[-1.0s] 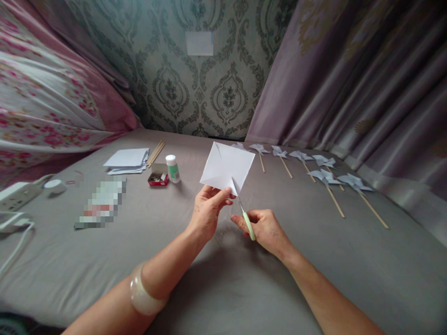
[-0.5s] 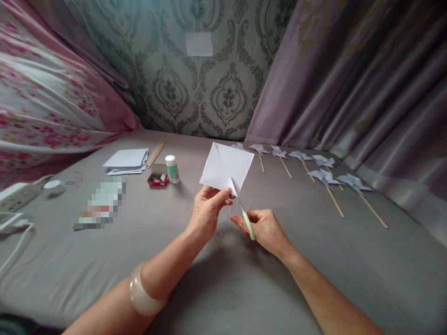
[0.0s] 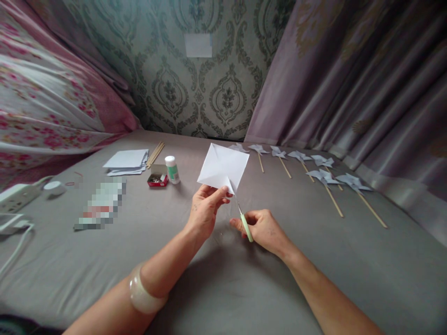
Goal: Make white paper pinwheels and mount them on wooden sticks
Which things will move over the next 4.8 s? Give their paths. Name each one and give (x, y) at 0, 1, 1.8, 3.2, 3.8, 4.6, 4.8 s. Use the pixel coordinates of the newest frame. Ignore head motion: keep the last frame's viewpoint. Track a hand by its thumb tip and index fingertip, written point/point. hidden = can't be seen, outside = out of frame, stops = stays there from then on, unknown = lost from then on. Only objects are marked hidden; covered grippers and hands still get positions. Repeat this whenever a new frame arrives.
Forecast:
white paper square: (223, 168) (238, 187) (244, 186) (223, 168) stops
green-handled scissors: (241, 213) (276, 189) (276, 189) (238, 217) stops
left hand: (230, 188)/(225, 185) (227, 191)/(225, 193) (240, 195)/(239, 189) (229, 187)/(224, 189) stops
right hand: (229, 223)/(242, 233) (263, 193)/(259, 204) (259, 195)/(259, 200) (226, 225)/(239, 239) (227, 227)/(238, 238) (226, 226)/(240, 239) (226, 225)/(241, 239)

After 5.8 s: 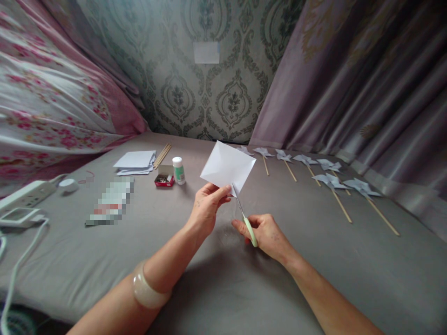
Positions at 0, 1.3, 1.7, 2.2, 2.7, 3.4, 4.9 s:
white paper square: (228, 167) (233, 172) (233, 173) (234, 173) (235, 173) (234, 173) (222, 175)
green-handled scissors: (244, 215) (246, 214) (246, 214) (246, 214) (247, 213) (247, 213) (331, 242)
left hand: (234, 187)/(229, 187) (240, 191)/(236, 191) (232, 184)/(228, 183) (234, 185)/(229, 187) (234, 185)/(229, 187) (234, 185)/(229, 188) (221, 183)/(214, 188)
right hand: (231, 223)/(248, 239) (233, 221)/(248, 234) (232, 222)/(249, 236) (233, 222)/(248, 235) (233, 221)/(249, 235) (234, 220)/(249, 235) (324, 254)/(348, 270)

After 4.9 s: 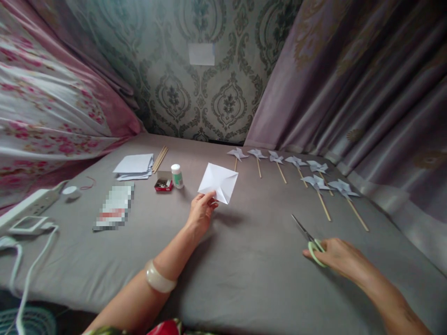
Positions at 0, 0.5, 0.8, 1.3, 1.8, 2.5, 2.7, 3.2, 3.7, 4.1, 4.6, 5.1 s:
white paper square: (219, 182) (221, 185) (221, 185) (233, 191) (250, 204) (252, 209) (249, 207) stops
green-handled scissors: (310, 239) (353, 253) (361, 260) stops
green and white glue stick: (177, 177) (177, 177) (177, 177) (177, 177) (177, 177) (177, 177) (177, 177) (177, 177) (176, 176) (175, 175) (180, 177) (219, 186)
left hand: (218, 191)/(211, 194) (220, 192)/(213, 195) (222, 193)/(215, 196) (234, 200)/(229, 201) (236, 202)/(231, 199) (245, 224)/(253, 219) (238, 220)/(245, 216) (204, 187)/(204, 188) (181, 177)/(170, 173) (181, 175)/(171, 172) (183, 177)/(178, 174) (225, 190)/(221, 182)
right hand: (305, 249)/(323, 262) (358, 264)/(366, 269) (365, 272)/(367, 275) (251, 204)/(250, 201) (263, 207)/(261, 208) (264, 210)/(265, 205) (260, 210)/(261, 206) (256, 213)/(254, 211) (253, 213)/(253, 210) (255, 211)/(255, 207) (258, 209)/(258, 203) (263, 208)/(260, 213)

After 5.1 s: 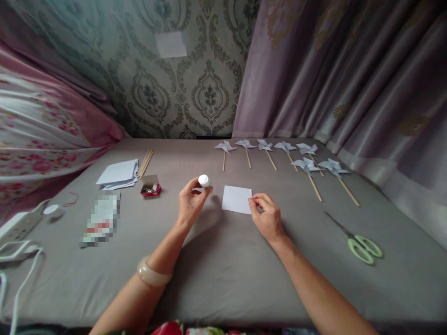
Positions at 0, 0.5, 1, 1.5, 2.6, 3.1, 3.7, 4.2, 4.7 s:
green and white glue stick: (205, 184) (232, 197) (242, 196) (257, 189) (239, 189) stops
left hand: (211, 187)/(207, 180) (235, 199)/(231, 193) (242, 199)/(237, 194) (234, 210)/(237, 208) stops
right hand: (251, 200)/(249, 205) (242, 206)/(243, 195) (243, 204)/(244, 197) (261, 189)/(260, 191) (237, 187)/(241, 190) (234, 192)/(237, 191) stops

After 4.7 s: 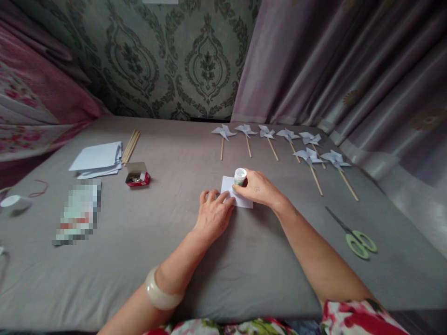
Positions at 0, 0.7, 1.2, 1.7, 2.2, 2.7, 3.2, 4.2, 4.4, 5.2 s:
green and white glue stick: (239, 181) (241, 181) (245, 179) (260, 176) (249, 181) (240, 181) stops
left hand: (232, 206)/(236, 202) (231, 206)/(236, 202) (232, 207)/(236, 202) (239, 210)/(240, 201) (247, 212)/(244, 199) stops
right hand: (235, 185)/(237, 182) (236, 186)/(236, 183) (243, 182)/(241, 180) (256, 171)/(257, 177) (243, 178)/(248, 180) (235, 183)/(238, 182) stops

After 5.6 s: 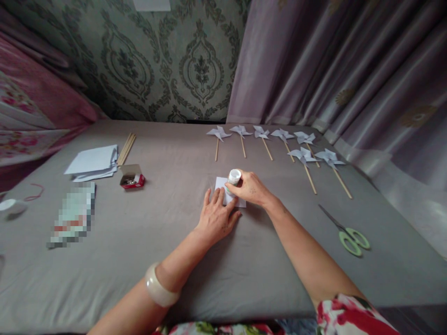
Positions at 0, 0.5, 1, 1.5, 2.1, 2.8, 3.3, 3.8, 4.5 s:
green and white glue stick: (233, 181) (232, 181) (236, 175) (261, 174) (264, 183) (207, 179) (121, 170) (142, 169) (144, 171)
left hand: (240, 213)/(237, 197) (239, 213)/(237, 197) (240, 213)/(238, 198) (243, 210)/(240, 207) (267, 198)/(259, 182) (215, 185)/(211, 180) (134, 173)/(131, 169) (150, 171)/(143, 169) (150, 172)/(144, 172)
right hand: (228, 184)/(229, 182) (228, 184)/(229, 182) (231, 176)/(234, 176) (272, 171)/(272, 169) (267, 183)/(262, 183) (251, 190)/(240, 194) (253, 194)/(250, 195) (250, 197)/(250, 192) (249, 197)/(247, 193)

